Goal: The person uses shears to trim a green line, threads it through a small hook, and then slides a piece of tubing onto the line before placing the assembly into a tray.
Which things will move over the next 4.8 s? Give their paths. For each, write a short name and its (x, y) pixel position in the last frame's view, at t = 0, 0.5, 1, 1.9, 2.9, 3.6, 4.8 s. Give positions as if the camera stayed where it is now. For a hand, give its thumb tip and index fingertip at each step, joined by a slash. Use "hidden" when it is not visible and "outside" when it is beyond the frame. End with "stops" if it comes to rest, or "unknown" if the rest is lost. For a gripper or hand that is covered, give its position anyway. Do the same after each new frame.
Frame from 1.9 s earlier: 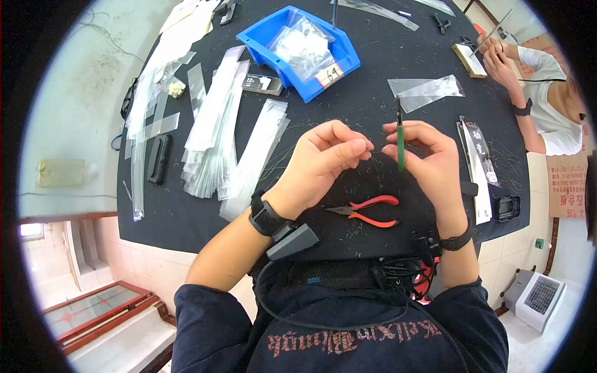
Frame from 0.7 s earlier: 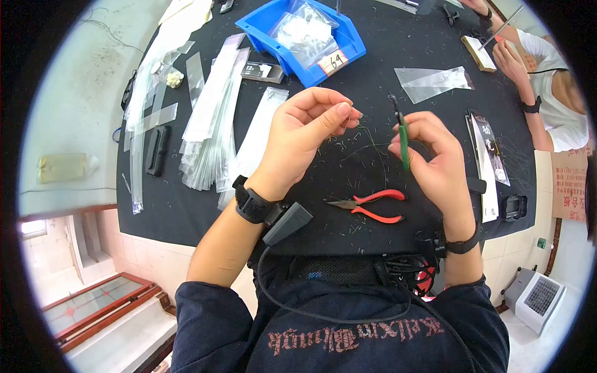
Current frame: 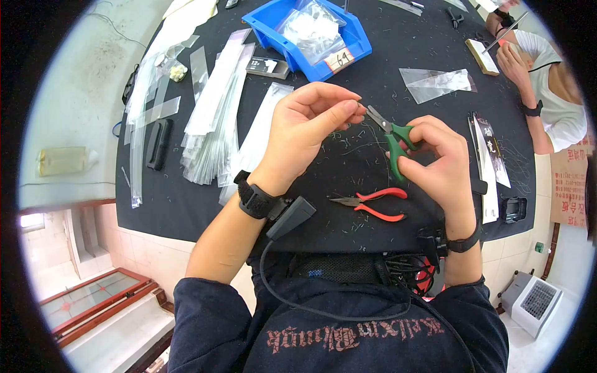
left hand: (349, 105)/(353, 96) (354, 111)/(359, 102) (354, 112)/(360, 104) (357, 118)/(362, 113) (344, 102)/(352, 96) (351, 111)/(357, 102) (352, 113)/(358, 107)

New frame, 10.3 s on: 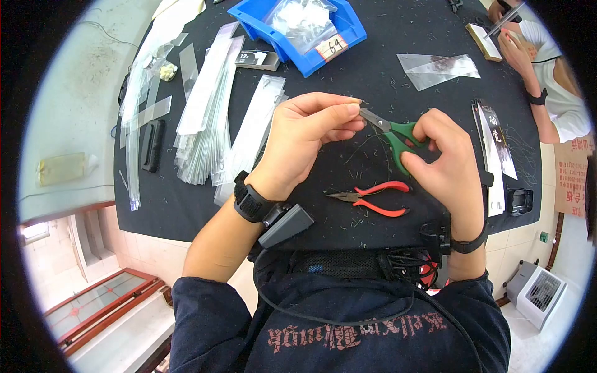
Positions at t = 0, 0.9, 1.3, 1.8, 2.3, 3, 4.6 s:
left hand: (349, 105)/(354, 101) (349, 109)/(354, 105) (346, 107)/(352, 104) (340, 98)/(348, 90) (345, 102)/(351, 93) (347, 104)/(353, 96) unknown

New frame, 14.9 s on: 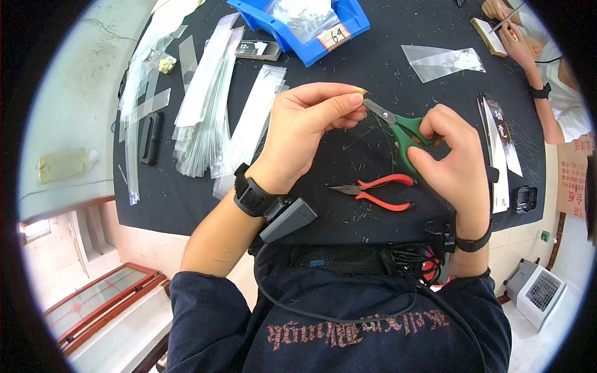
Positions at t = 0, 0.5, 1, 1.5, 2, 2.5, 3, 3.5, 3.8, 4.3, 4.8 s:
green-handled scissors: (395, 121) (395, 125) (397, 121) (400, 115) (390, 138) (363, 146) (366, 151) stops
thin green line with small hook: (364, 95) (366, 99) (365, 95) (356, 85) (356, 83) (352, 76) (364, 94) (383, 117) (387, 123) (386, 126) (383, 115)
left hand: (352, 97)/(357, 91) (355, 100)/(360, 95) (353, 98)/(359, 93) (340, 87)/(350, 80) (340, 87)/(347, 76) (336, 82)/(344, 71) (356, 104)/(362, 92) (373, 125)/(377, 111) (373, 132)/(375, 122) (372, 130)/(373, 121) (368, 123)/(368, 114)
right hand: (416, 147)/(432, 139) (418, 150)/(436, 142) (420, 148)/(437, 140) (418, 139)/(421, 122) (417, 147)/(414, 133) (402, 141)/(391, 130) (371, 111)/(368, 99) (393, 119)/(389, 118) (397, 124)/(395, 121) (395, 133)/(394, 126) (387, 120)/(387, 118)

